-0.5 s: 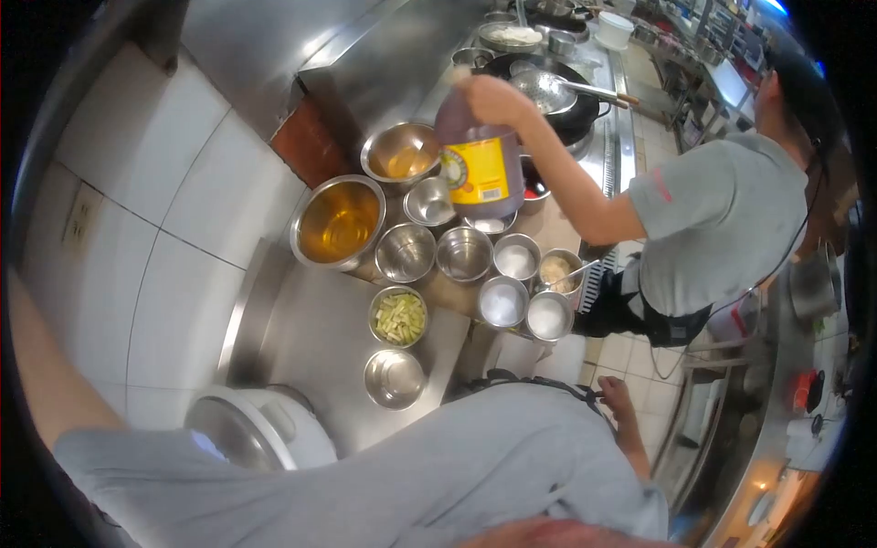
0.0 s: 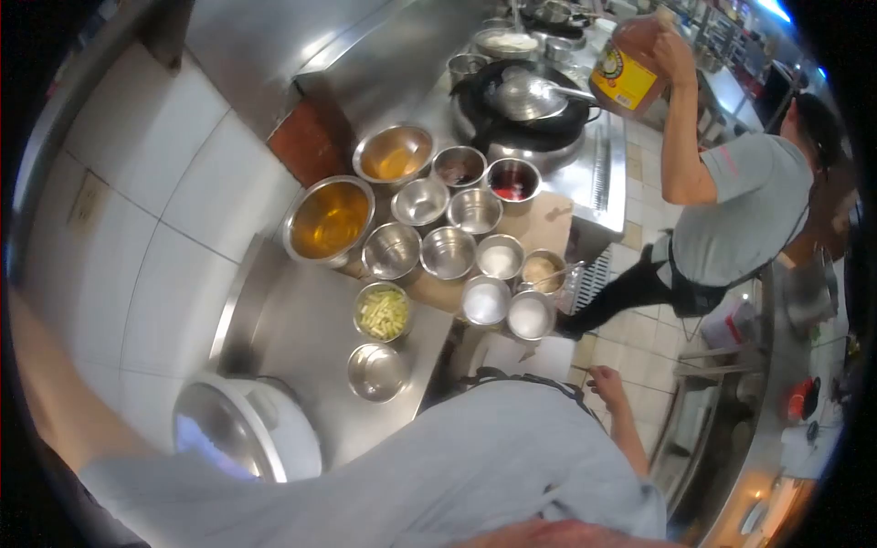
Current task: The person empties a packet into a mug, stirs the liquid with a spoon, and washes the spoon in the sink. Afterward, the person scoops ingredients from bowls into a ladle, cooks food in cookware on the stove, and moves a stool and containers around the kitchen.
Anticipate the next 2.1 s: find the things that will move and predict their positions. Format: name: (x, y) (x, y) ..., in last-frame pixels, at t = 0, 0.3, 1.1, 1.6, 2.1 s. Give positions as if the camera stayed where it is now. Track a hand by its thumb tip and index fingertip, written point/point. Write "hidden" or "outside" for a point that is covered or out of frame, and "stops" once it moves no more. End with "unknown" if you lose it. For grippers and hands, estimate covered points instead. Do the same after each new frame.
large dark sauce jug with red cap: hidden hidden (419, 541) (564, 526) outside
right hand: (593, 368)/(591, 371) (623, 355)/(620, 359) (600, 355)/(594, 359) (641, 359)/(634, 359) (630, 414)/(625, 411)

